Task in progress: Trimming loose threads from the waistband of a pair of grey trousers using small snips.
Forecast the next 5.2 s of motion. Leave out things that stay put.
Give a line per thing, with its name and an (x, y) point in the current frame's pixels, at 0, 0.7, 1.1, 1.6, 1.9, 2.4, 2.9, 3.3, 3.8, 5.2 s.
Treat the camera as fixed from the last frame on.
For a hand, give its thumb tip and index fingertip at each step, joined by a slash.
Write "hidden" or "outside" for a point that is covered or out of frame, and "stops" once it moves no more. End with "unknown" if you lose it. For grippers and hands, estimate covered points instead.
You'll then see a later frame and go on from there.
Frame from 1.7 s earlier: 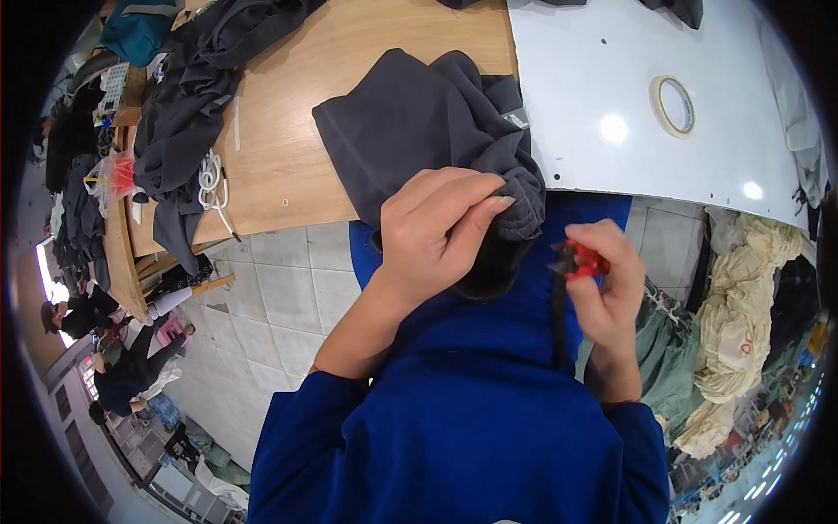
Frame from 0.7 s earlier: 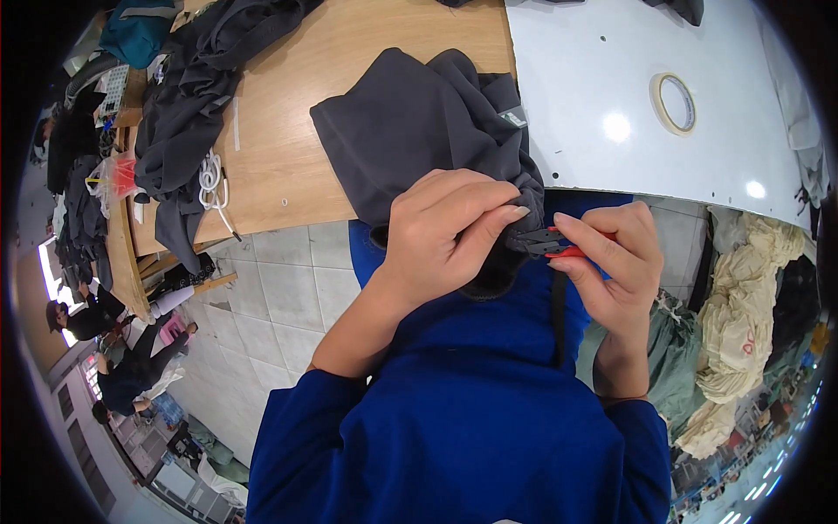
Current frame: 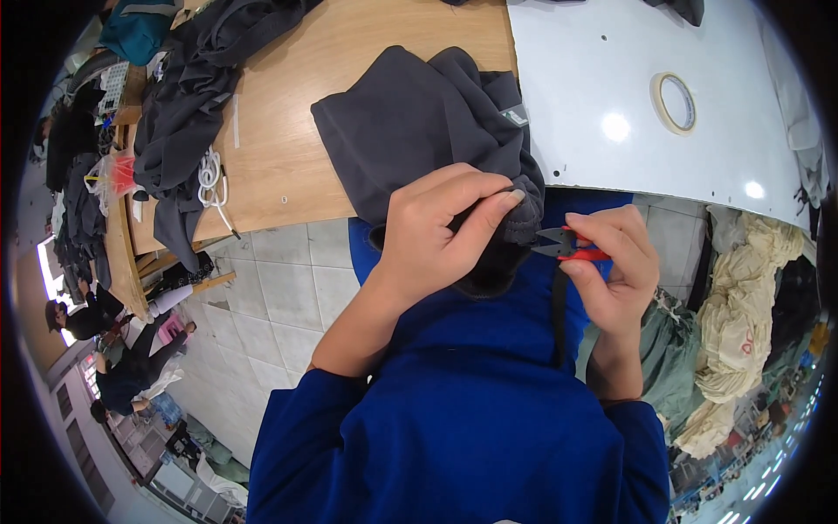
red thread snips: (568, 245) (556, 274) (548, 287) (541, 244) (539, 243) (540, 243) (549, 241) (572, 221) (564, 210) (517, 251)
left hand: (507, 199)/(506, 188) (493, 189)/(496, 183) (467, 172)/(482, 167) (469, 176)/(487, 175) (476, 177)/(492, 178) (478, 175)/(495, 177) (477, 177)/(494, 178) (461, 167)/(493, 179) (427, 145)/(478, 167) (437, 171)/(446, 171)
right hand: (547, 269)/(565, 220) (518, 254)/(534, 219) (502, 295)/(521, 244) (525, 259)/(537, 213) (525, 256)/(534, 213) (525, 257)/(536, 211) (532, 256)/(545, 217) (530, 246)/(567, 173) (549, 209)/(548, 193) (507, 229)/(507, 219)

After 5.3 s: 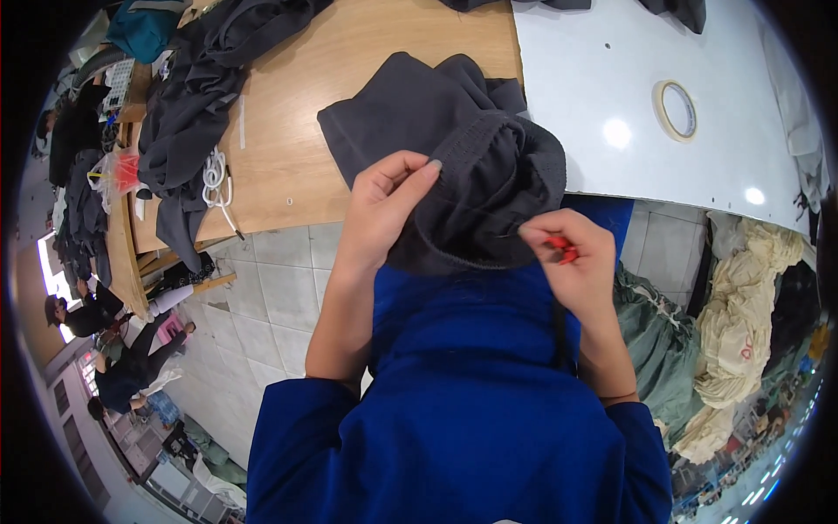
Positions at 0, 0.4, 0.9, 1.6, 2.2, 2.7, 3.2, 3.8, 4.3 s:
grey trousers: (452, 152) (449, 153) (451, 148) (443, 131) (445, 133) (443, 135) (442, 128) (448, 156) (445, 156)
red thread snips: (559, 249) (618, 216) (602, 204) (594, 184) (576, 203) (540, 199) (542, 200) (593, 217) (569, 216)
left hand: (436, 169)/(441, 168) (533, 257)/(522, 227) (526, 198)/(513, 205) (512, 193)/(517, 175) (510, 162)/(503, 177) (513, 171)/(508, 183) (500, 156)/(503, 171) (276, 152)/(250, 121) (404, 206)/(403, 229)
right hand: (528, 230)/(530, 227) (589, 209)/(581, 209) (576, 197)/(558, 185) (578, 175)/(555, 160) (567, 208)/(580, 172) (541, 213)/(552, 192) (546, 212)/(553, 195) (567, 213)/(569, 186) (538, 216)/(560, 228)

